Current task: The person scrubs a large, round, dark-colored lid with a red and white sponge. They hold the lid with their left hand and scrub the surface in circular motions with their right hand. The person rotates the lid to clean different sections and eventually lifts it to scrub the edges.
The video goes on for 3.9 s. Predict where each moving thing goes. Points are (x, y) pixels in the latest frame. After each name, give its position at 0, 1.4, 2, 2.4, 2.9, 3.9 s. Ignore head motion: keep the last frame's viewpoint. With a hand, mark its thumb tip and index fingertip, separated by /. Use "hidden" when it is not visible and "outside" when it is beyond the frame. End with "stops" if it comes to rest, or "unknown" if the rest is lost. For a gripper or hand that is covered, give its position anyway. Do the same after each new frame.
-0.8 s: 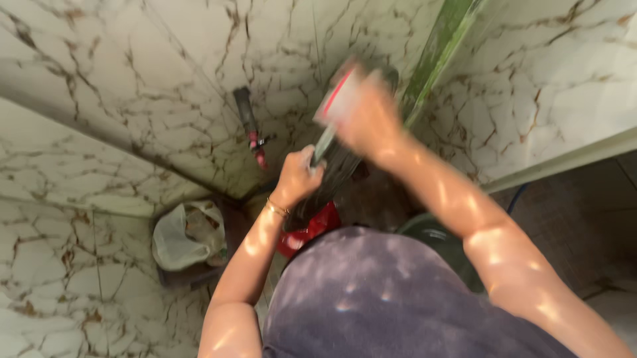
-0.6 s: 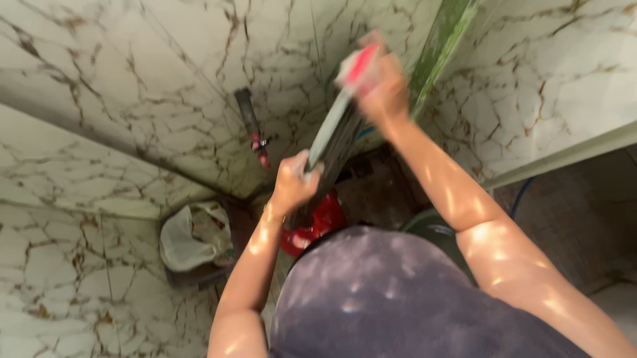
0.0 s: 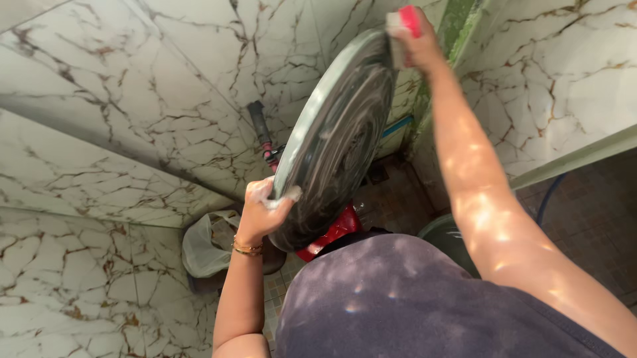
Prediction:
large round dark lid: (333, 137) (354, 134) (359, 127) (344, 115) (337, 125) (338, 160)
red and white scrubbing sponge: (404, 32) (426, 60) (401, 44) (410, 43) (362, 89) (414, 170)
left hand: (293, 196)/(286, 187) (305, 188)/(294, 189) (332, 169)/(320, 169) (313, 174)/(307, 171) (306, 164)/(304, 156) (299, 199)/(291, 197)
right hand: (385, 25)/(393, 10) (398, 60)/(398, 40) (369, 47)/(390, 51) (380, 21)/(402, 15) (364, 57)/(377, 41) (425, 137)/(409, 143)

